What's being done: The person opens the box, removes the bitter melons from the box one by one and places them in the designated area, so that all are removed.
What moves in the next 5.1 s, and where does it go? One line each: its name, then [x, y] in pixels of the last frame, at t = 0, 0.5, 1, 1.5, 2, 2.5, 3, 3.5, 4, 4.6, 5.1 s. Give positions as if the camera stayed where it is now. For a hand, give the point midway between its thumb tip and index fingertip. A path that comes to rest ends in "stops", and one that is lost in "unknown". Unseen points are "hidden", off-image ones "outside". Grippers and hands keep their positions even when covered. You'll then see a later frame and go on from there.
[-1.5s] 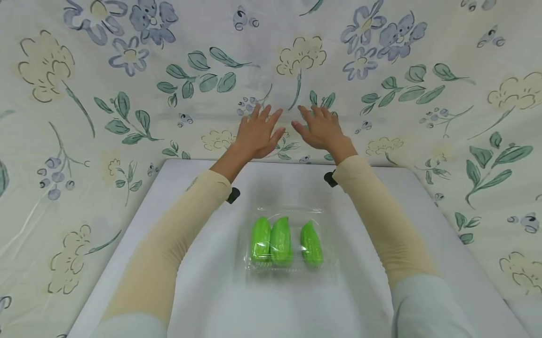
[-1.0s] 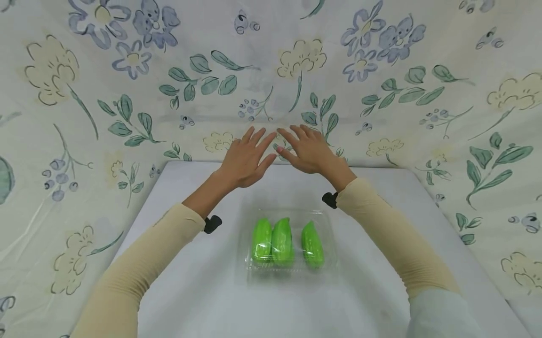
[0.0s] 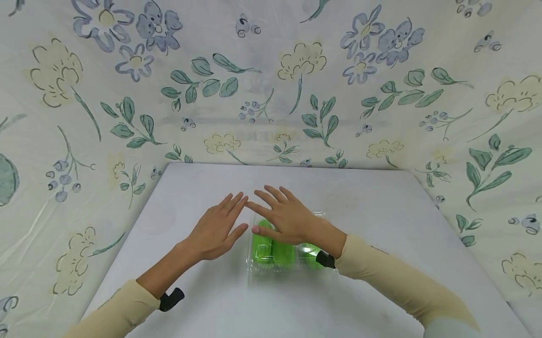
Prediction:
left hand: [241, 212] [239, 245] [242, 256] [244, 258] [244, 258] [244, 258] [245, 257] stops

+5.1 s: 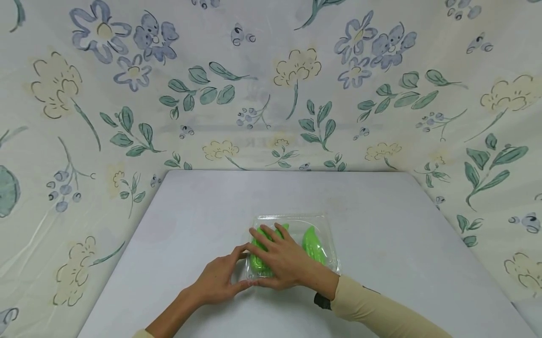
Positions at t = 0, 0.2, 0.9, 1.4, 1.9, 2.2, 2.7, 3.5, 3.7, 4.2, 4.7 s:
left hand: [248, 263] [249, 264] [249, 263] [248, 262] [246, 260] [243, 257] [236, 240] [281, 227] [294, 231] [327, 251] [335, 259]
right hand: [242, 265] [241, 264] [243, 263] [243, 263] [246, 261] [250, 259] [268, 257] [304, 252] [315, 254] [337, 264] [335, 271]

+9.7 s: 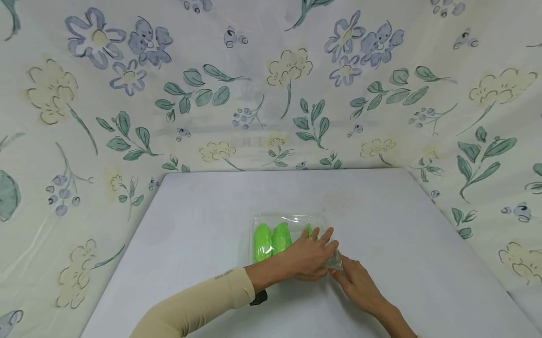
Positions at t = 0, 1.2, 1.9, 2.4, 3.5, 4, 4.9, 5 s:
clear plastic clamshell box: [295, 247] [295, 245] [295, 241] [292, 243] [289, 247] [288, 244] [287, 239] [287, 239]
left hand: [329, 256] [332, 250] [332, 236] [329, 235] [294, 216] [266, 233] unknown
right hand: [325, 263] [327, 260] [345, 239] [337, 234] [332, 226] [332, 211] unknown

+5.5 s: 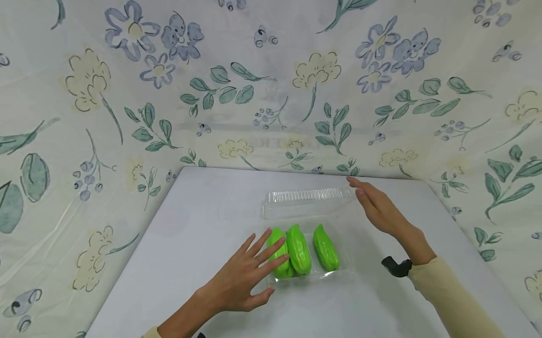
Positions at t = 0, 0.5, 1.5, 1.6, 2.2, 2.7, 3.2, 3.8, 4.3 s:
right hand: [347, 186] [340, 177] [333, 162] [332, 161] [334, 179] [333, 192] [331, 197] [329, 198] [337, 191]

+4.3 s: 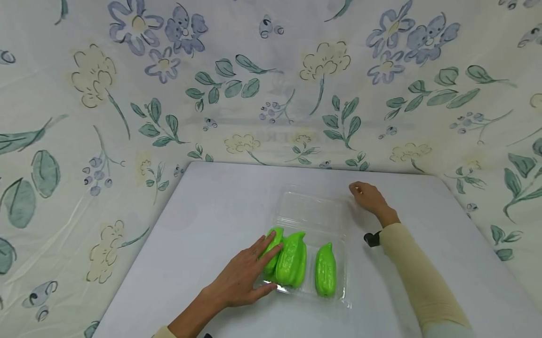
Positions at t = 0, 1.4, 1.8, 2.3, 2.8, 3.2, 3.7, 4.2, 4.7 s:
right hand: [345, 186] [324, 175] [318, 189] [311, 211] [303, 229] [300, 241] [293, 244] [289, 244] [282, 246]

